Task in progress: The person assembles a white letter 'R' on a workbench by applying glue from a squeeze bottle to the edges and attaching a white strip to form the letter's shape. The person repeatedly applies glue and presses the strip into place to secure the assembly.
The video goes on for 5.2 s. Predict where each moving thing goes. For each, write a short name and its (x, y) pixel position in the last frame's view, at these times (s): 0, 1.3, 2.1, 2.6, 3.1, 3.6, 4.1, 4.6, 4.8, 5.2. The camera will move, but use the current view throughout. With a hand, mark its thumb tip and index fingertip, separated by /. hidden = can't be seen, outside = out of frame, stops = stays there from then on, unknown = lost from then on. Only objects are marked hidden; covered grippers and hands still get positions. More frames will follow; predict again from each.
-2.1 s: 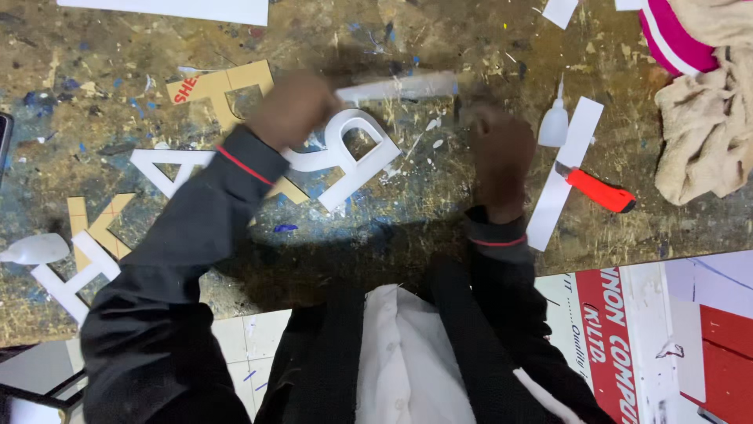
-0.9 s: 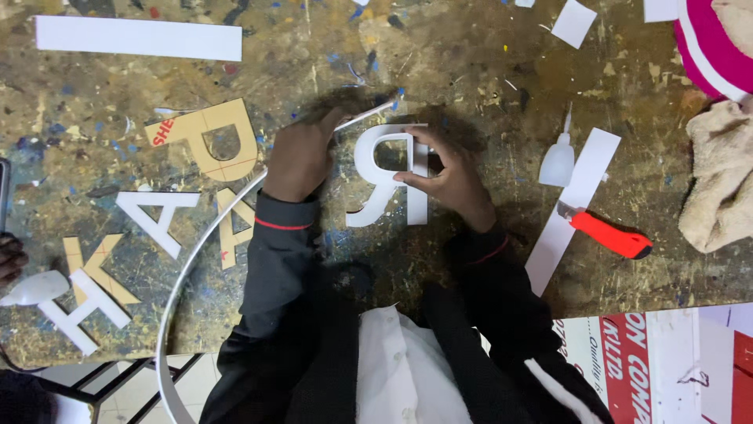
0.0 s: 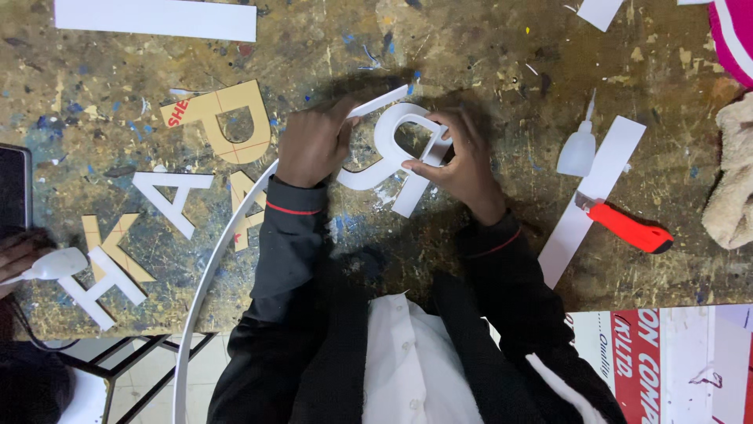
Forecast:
white letter R: (398, 160) (408, 185) (427, 195) stops
long flexible white strip: (227, 236) (247, 166) (293, 188) (305, 186) (307, 195) (283, 212) (264, 222) (263, 224) (268, 222) (271, 212)
short white strip: (591, 200) (591, 200) (591, 200) (591, 200) (591, 200) (591, 200) (601, 169) (604, 191) (510, 159) (452, 167)
red utility knife: (626, 226) (626, 226) (626, 226) (626, 226) (626, 226) (625, 220) (669, 152) stops
left hand: (355, 121)/(362, 104) (419, 134)/(421, 120) (415, 147)/(412, 141) (412, 153)/(404, 146) (409, 160)/(405, 149) (411, 149)/(400, 146) (415, 153)/(401, 143) (415, 148)/(403, 144) (414, 146)/(403, 146) (407, 150)/(404, 147)
right hand: (404, 162)/(427, 113) (442, 140)/(454, 135) (442, 139)/(450, 144) (441, 134)/(451, 140) (449, 140)/(457, 141) (597, 223)/(607, 199) (602, 143)/(636, 136) (627, 138)/(652, 144) (495, 167)/(507, 168) (449, 175)/(457, 164)

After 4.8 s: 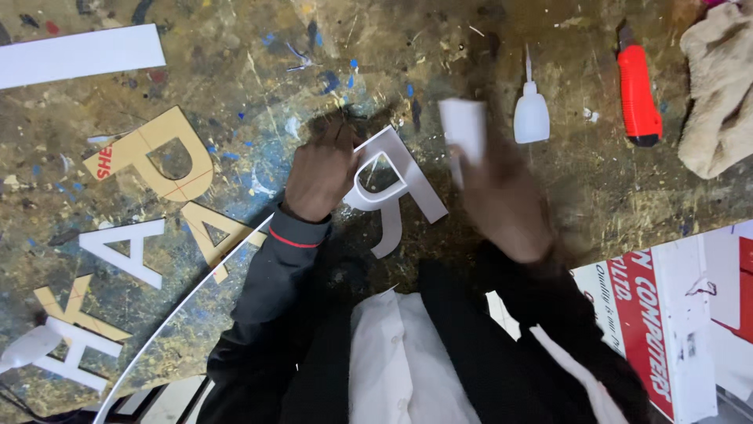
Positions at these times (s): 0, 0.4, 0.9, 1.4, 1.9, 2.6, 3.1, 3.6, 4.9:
long flexible white strip: (224, 261) (225, 250) (245, 218) (258, 200) (260, 195) (266, 179) (249, 191) (252, 188) (226, 252)
short white strip: (466, 141) (409, 155) (403, 157) (400, 162) (398, 166) (399, 167) (409, 175) (409, 173) (544, 22)
left hand: (363, 145)/(352, 147) (358, 150)/(353, 147) (359, 145)/(353, 146) (358, 149)/(354, 150) (354, 155)/(352, 150) (359, 137)/(348, 153) (357, 142)/(351, 151) (355, 136)/(347, 152) (361, 154)/(346, 176)
right hand: (450, 157)/(465, 151) (406, 169)/(414, 153) (404, 168)/(410, 155) (406, 174)/(407, 161) (406, 187)/(405, 160) (411, 184)/(407, 168) (416, 195)/(416, 193) (417, 191)/(416, 189) (518, 99)/(533, 107)

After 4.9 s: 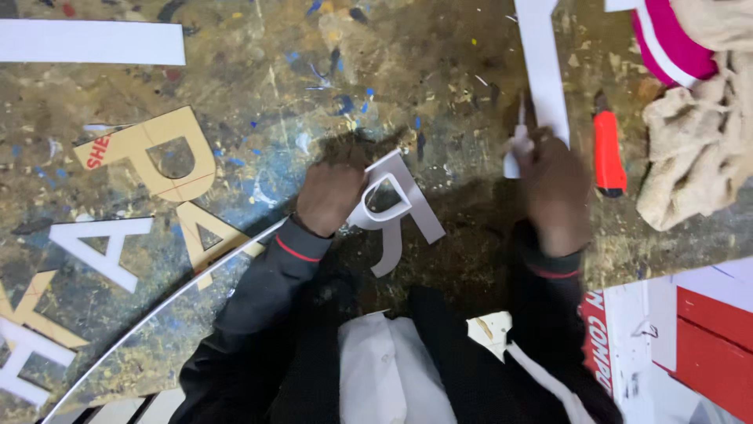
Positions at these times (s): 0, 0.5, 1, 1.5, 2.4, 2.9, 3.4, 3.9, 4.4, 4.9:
white letter R: (393, 217) (393, 217) (393, 217) (393, 217) (393, 217) (393, 217) (385, 219) (373, 223) (373, 225) (369, 232)
long flexible white strip: (221, 260) (220, 259) (205, 272) (203, 272) (204, 271) (202, 271) (197, 275) (189, 271) (197, 263) (211, 251)
glue squeeze bottle: (518, 153) (473, 161) (444, 188) (432, 188) (446, 183) (456, 121) stops
left hand: (367, 175)/(349, 195) (375, 168)/(352, 188) (362, 170)/(350, 164) (360, 170)/(345, 191) (360, 170)/(347, 188) (366, 166)/(355, 158) (367, 162)/(349, 180) (372, 161)/(362, 148) (377, 163)/(354, 162) (368, 170)/(365, 161)
right hand: (517, 141)/(527, 150) (462, 166)/(486, 144) (429, 183)/(441, 175) (422, 188)/(433, 175) (431, 180)/(445, 170) (446, 135)/(500, 112) (379, 281)/(391, 223) (354, 279)/(371, 242) (347, 276)/(368, 238) (346, 281)/(367, 240)

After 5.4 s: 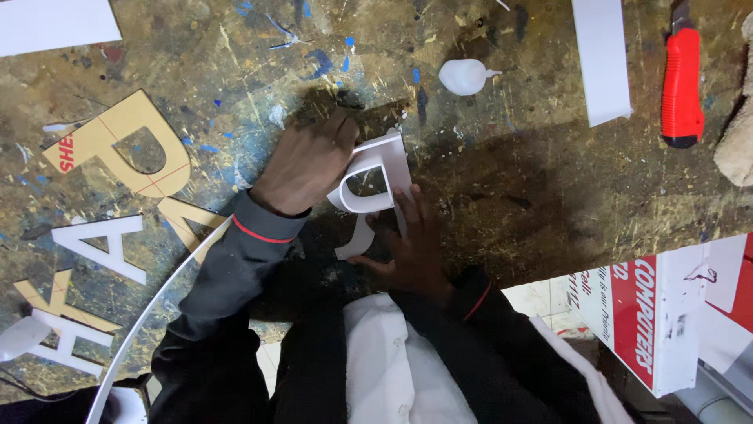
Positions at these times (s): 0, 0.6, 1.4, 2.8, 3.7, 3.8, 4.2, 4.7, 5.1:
long flexible white strip: (194, 254) (197, 249) (201, 246) (202, 243) (184, 256) (185, 254) (194, 240) (211, 228) (214, 216)
left hand: (355, 139)/(348, 131) (351, 142)/(352, 126) (350, 140)/(353, 130) (349, 141)/(350, 137) (350, 139)/(347, 138) (350, 137)/(347, 131) (322, 145)/(329, 146) (326, 160)/(325, 149) (318, 157)/(323, 146)
right hand: (348, 260)/(366, 216) (348, 261)/(366, 216) (350, 260)/(367, 217) (348, 262)/(366, 216) (380, 146)/(377, 146) (380, 145)/(374, 147) (392, 153)/(379, 144) (418, 162)/(391, 146) (404, 150)/(380, 137)

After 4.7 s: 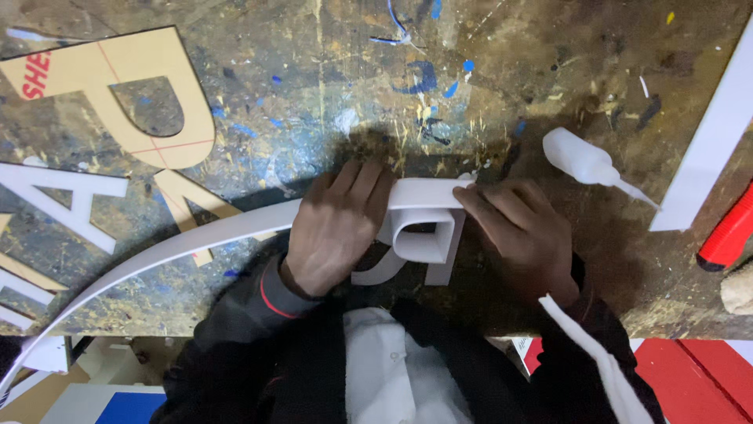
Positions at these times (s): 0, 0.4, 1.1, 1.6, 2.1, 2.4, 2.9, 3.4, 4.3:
glue squeeze bottle: (581, 158) (581, 158) (581, 158) (581, 158) (581, 158) (581, 158) (581, 158) (547, 247) (494, 213)
right hand: (480, 217)/(459, 190) (481, 210)/(459, 185) (469, 217)/(455, 192) (473, 206)/(458, 185) (463, 214)/(450, 185) (447, 201)/(449, 181) (546, 193)/(644, 176) (521, 263)/(553, 235) (484, 222)/(505, 199)

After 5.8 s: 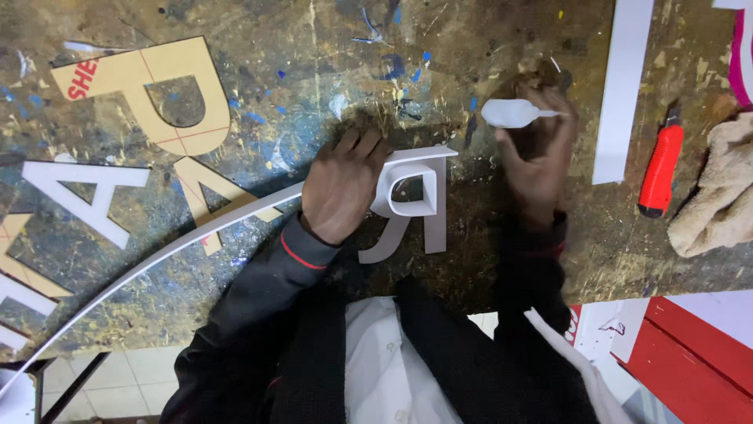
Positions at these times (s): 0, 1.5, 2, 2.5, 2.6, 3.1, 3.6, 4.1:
white letter R: (407, 212) (400, 215) (391, 214) (380, 208) (378, 209) (375, 219) stops
long flexible white strip: (231, 217) (218, 225) (213, 252) (221, 257) (223, 257) (244, 240) (248, 228) (252, 233)
left hand: (382, 154)/(381, 148) (337, 177)/(319, 158) (322, 175)/(315, 172) (325, 166)/(315, 166) (327, 170)/(317, 170) (353, 160)/(343, 160) (353, 167)/(347, 162) (349, 172)/(338, 170)
right hand: (490, 130)/(546, 96) (440, 162)/(438, 152) (433, 164)/(434, 157) (428, 169)/(429, 164) (424, 172)/(430, 164) (422, 178)/(422, 175) stops

